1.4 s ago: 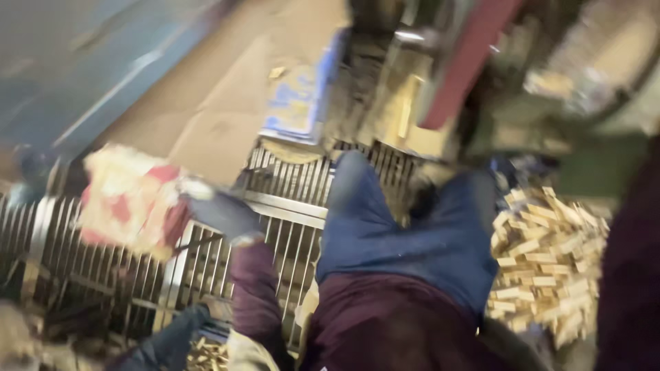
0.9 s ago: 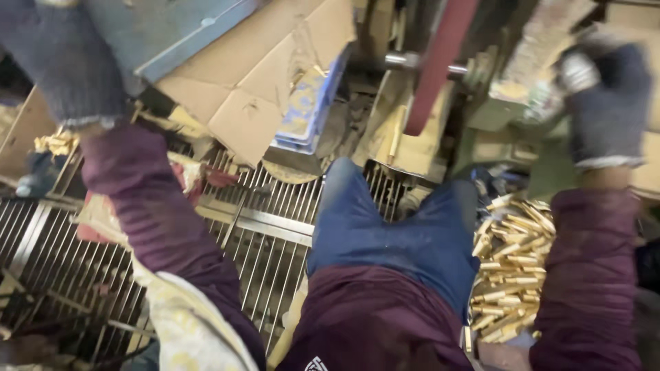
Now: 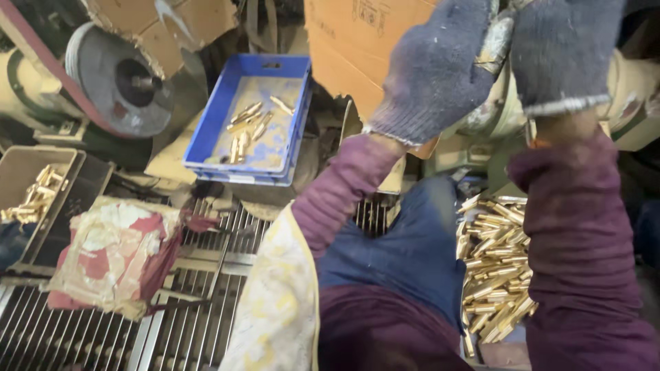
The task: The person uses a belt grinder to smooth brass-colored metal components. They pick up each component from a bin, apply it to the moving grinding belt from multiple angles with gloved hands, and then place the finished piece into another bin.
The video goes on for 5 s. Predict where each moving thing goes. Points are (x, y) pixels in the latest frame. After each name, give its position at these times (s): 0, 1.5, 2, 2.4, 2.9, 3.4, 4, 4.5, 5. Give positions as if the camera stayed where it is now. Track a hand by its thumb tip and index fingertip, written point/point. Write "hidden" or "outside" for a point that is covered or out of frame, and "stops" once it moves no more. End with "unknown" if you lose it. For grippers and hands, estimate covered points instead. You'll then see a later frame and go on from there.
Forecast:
brown cardboard hood: (366, 52) (420, 96) (405, 77) (375, 79) stops
left hand: (492, 54)/(482, 4) (351, 201)/(353, 206) (358, 188)/(359, 194) (358, 131)/(359, 129) (329, 151)/(337, 155) (320, 177)/(322, 175) (420, 215)/(422, 210) (432, 205)/(423, 210) (379, 204)/(380, 206)
right hand: (493, 42)/(493, 5) (447, 97)/(459, 57) (448, 73)/(463, 33) (431, 111)/(439, 81) (336, 234)/(334, 219) (337, 225)/(331, 201) (587, 240)/(600, 241) (567, 236)/(590, 238) unknown

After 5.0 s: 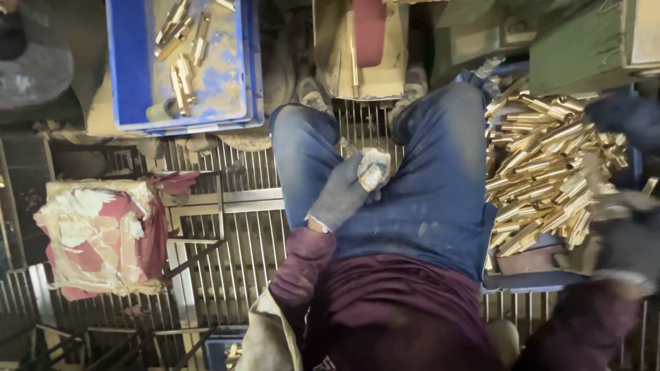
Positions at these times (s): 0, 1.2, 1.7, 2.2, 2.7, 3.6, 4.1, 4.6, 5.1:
brass lever component: hidden (361, 59) (357, 75) (371, 86) (408, 141) (384, 77) (378, 81) (389, 76) (393, 71)
left hand: (383, 170)/(383, 164) (346, 42)/(338, 30) (347, 54)/(340, 46) (346, 70)/(342, 79) (362, 148)/(353, 114) (356, 70)/(362, 75) (353, 79)/(357, 85) (363, 73)/(369, 78) (370, 68)/(376, 78)

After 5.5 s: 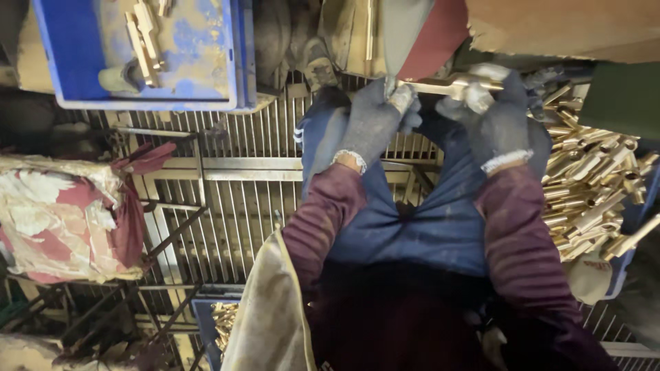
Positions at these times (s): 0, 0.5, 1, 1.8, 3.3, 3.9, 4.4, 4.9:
brass lever component: (443, 88) (468, 155) (409, 150) (409, 93) (400, 104) (255, 112) (155, 36) (199, 32)
left hand: (408, 86)/(412, 93) (416, 210)/(424, 167) (402, 168)/(402, 133) (388, 91)/(399, 85) (398, 110)/(411, 91) (285, 95)/(293, 77) (150, 47)/(163, 47) (420, 242)/(413, 210)
right hand: (442, 106)/(477, 74) (507, 206)/(535, 194) (410, 200)/(421, 170) (402, 112)/(392, 98) (402, 153)/(393, 138) (560, 207)/(571, 185) (601, 94)/(607, 84) (569, 258)/(558, 237)

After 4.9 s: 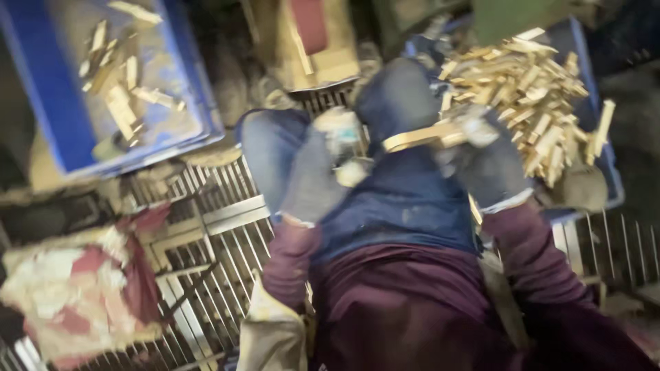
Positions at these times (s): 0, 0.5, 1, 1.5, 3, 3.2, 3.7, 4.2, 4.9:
brass lever component: (425, 136) (317, 71) (316, 46) (342, 54) (382, 98) (390, 124) (373, 87) (333, 48) (349, 39)
left hand: (349, 155)/(328, 123) (295, 64)/(281, 48) (299, 17)/(290, 27) (305, 59)/(293, 46) (296, 137)/(284, 112) (282, 153)/(270, 135) (326, 102)/(316, 76) (302, 51)/(310, 52) (317, 52)/(323, 52)
right hand: (472, 121)/(464, 115) (342, 94)/(338, 74) (332, 67)/(329, 68) (358, 68)/(351, 71) (407, 100)/(415, 74) (408, 133)/(429, 103) (389, 88)/(403, 60) (360, 51)/(364, 39) (367, 43)/(370, 23)

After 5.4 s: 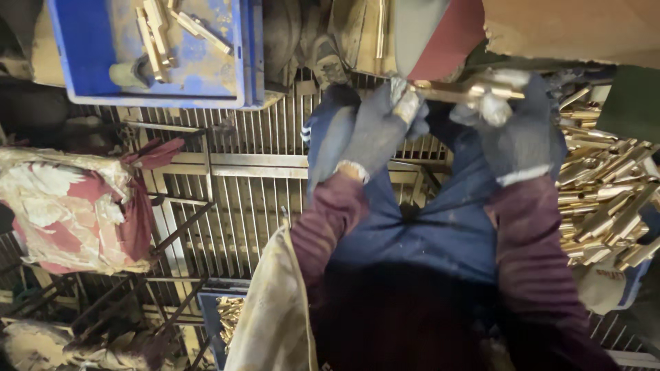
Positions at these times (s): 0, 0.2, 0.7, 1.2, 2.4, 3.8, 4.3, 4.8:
brass lever component: (454, 93) (454, 101) (492, 166) (417, 148) (433, 222) (204, 109) (177, 24) (177, 24)
brass lever component: hidden hidden hidden hidden hidden hidden (659, 209) (441, 180)
left hand: (412, 94)/(417, 99) (413, 103)/(418, 108) (427, 173)/(435, 148) (410, 151)/(415, 124) (427, 210)/(439, 182) (147, 111)/(164, 100) (196, 130)/(202, 122) (424, 187)/(410, 137)
right hand: (482, 94)/(489, 80) (483, 100)/(486, 84) (504, 189)/(536, 175) (407, 190)/(412, 157) (411, 243)/(412, 200) (582, 151)/(594, 139) (623, 206)/outside (453, 194)/(460, 173)

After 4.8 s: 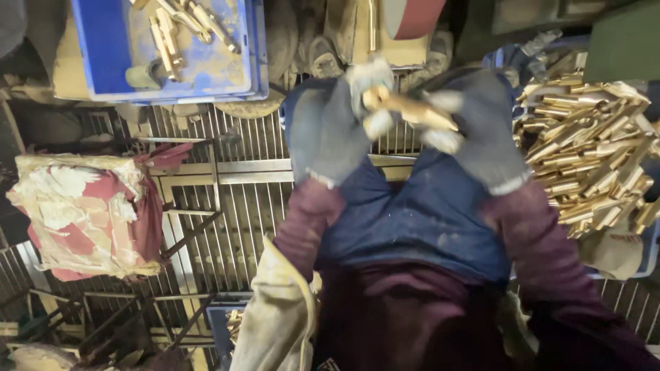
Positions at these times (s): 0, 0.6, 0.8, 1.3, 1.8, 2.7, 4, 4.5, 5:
brass lever component: (410, 109) (378, 57) (388, 51) (424, 84) (389, 52) (417, 50) (421, 39) (419, 160) (397, 75)
left hand: (394, 111)/(378, 72) (363, 27)/(357, 32) (366, 25)/(366, 31) (386, 97)/(378, 72) (366, 55)/(370, 53) (378, 62)/(382, 59) (391, 40)/(394, 50) (397, 151)/(403, 117) (388, 49)/(394, 45)
right hand: (424, 123)/(428, 106) (390, 73)/(387, 74) (405, 62)/(399, 66) (447, 96)/(455, 63) (419, 48)/(421, 39) (438, 53)/(446, 33) (443, 60)/(449, 33) (415, 185)/(421, 154) (387, 106)/(380, 87)

